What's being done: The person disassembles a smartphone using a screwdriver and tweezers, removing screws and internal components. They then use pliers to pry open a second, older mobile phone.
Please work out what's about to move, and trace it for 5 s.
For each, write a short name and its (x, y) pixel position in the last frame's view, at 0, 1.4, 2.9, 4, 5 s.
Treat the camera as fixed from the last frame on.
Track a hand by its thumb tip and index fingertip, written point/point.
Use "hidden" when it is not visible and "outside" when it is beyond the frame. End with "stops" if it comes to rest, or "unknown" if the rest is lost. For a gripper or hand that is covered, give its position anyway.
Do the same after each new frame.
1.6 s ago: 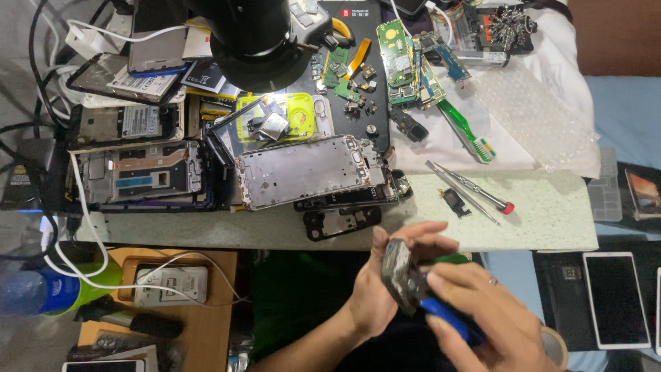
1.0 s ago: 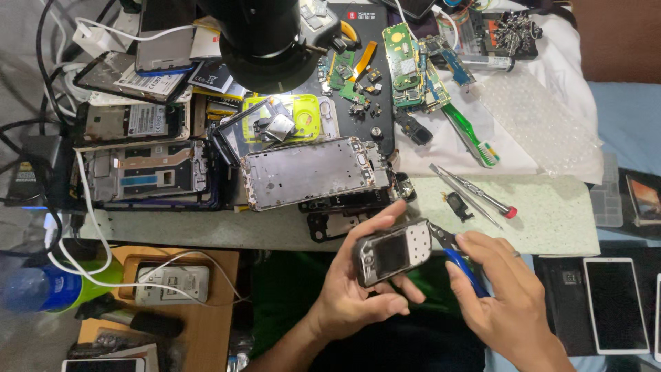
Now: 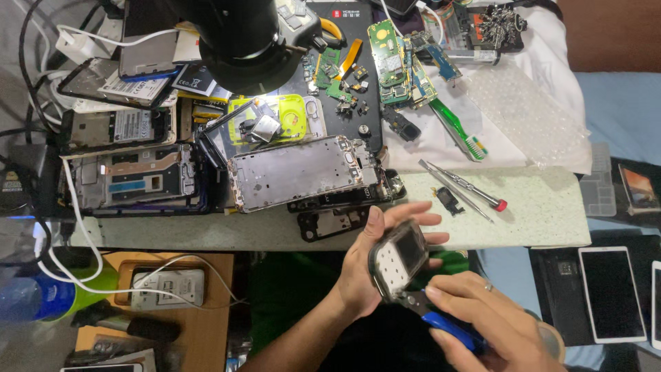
old keypad mobile phone: (399, 259) (386, 251) (380, 254) stops
blue-handled cutting pliers: (442, 320) (454, 255) (446, 211) (367, 175) (397, 156)
left hand: (368, 209)/(427, 203) (391, 283)/(385, 220) (358, 249)/(379, 215) (362, 243)/(384, 220) (353, 234)/(387, 212)
right hand: (436, 333)/(434, 292) (447, 265)/(455, 240) (447, 226)/(450, 191) (376, 191)/(364, 148) (402, 185)/(386, 140)

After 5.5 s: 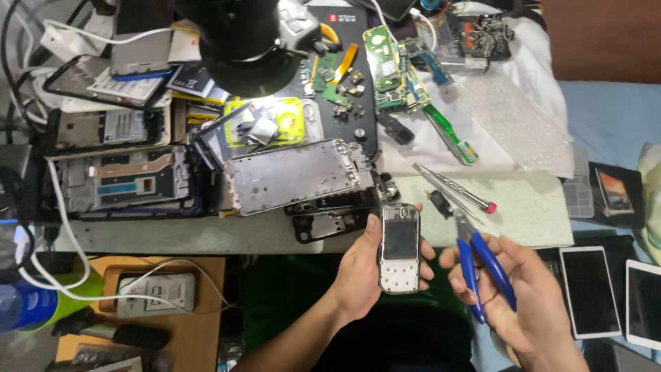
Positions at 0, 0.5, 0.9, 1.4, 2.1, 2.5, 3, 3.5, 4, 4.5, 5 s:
old keypad mobile phone: (400, 248) (405, 227) (406, 234) stops
blue-handled cutting pliers: (477, 258) (471, 287) (458, 279) (454, 276) (459, 274) (455, 271) stops
left hand: (369, 217)/(418, 208) (369, 205)/(414, 190) (373, 211)/(414, 195) (373, 215)/(413, 195) (373, 213)/(411, 193) (370, 216)/(404, 193) stops
right hand: (500, 245)/(460, 243) (470, 304)/(471, 292) (448, 291)/(466, 268) (447, 286)/(466, 255) (449, 281)/(472, 253) (448, 283)/(470, 252) (446, 284)/(467, 253) (445, 281)/(463, 259) (451, 280)/(468, 248) (449, 280)/(465, 248) (446, 278)/(462, 251)

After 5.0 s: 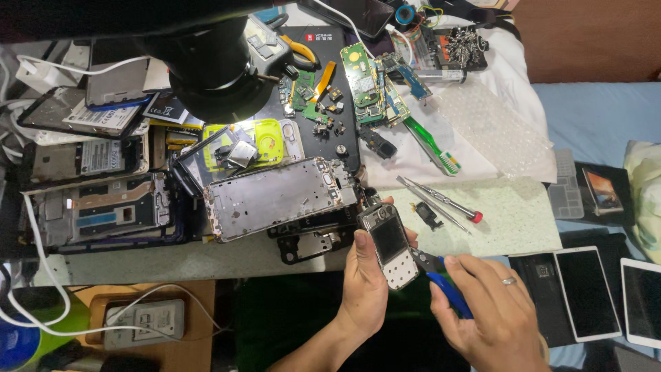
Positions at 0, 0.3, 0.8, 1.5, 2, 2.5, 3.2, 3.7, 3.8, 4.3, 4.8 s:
blue-handled cutting pliers: (443, 278) (443, 277) (445, 277) (453, 261) (452, 259) (441, 284) (434, 286) (442, 282) (442, 282) (451, 287) (441, 295)
left hand: (358, 233)/(391, 206) (357, 230)/(387, 201) (355, 229)/(380, 196) (358, 224)/(389, 197) (356, 224)/(390, 198) (355, 231)/(383, 199) (356, 238)/(378, 200) (354, 225)/(387, 199) (359, 220)/(394, 201) (367, 213)/(401, 197) (348, 245)/(416, 212)
right hand: (436, 288)/(451, 260) (437, 285)/(449, 262) (437, 287)/(449, 262) (455, 280)/(456, 248) (456, 276)/(450, 240) (434, 296)/(450, 264) (425, 297)/(442, 269) (438, 295)/(449, 264) (442, 296)/(449, 261) (453, 301)/(450, 262) (437, 312)/(441, 272)

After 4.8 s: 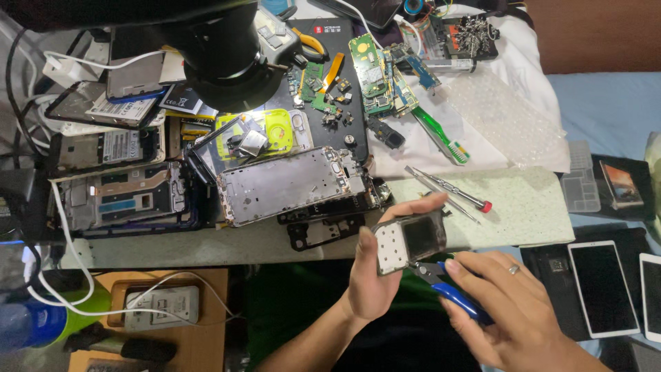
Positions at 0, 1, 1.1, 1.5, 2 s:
old keypad mobile phone: (410, 242) (389, 255) (384, 258) (378, 254) (388, 241)
blue-handled cutting pliers: (451, 286) (459, 275) (450, 287) (427, 300) (444, 241)
left hand: (358, 232)/(427, 203) (369, 247)/(356, 183) (361, 234)/(364, 180) (349, 214)/(414, 207) (382, 288)/(368, 200)
right hand: (448, 304)/(452, 263) (457, 293)/(461, 253) (453, 305)/(454, 265) (423, 312)/(427, 273) (441, 258)/(449, 225)

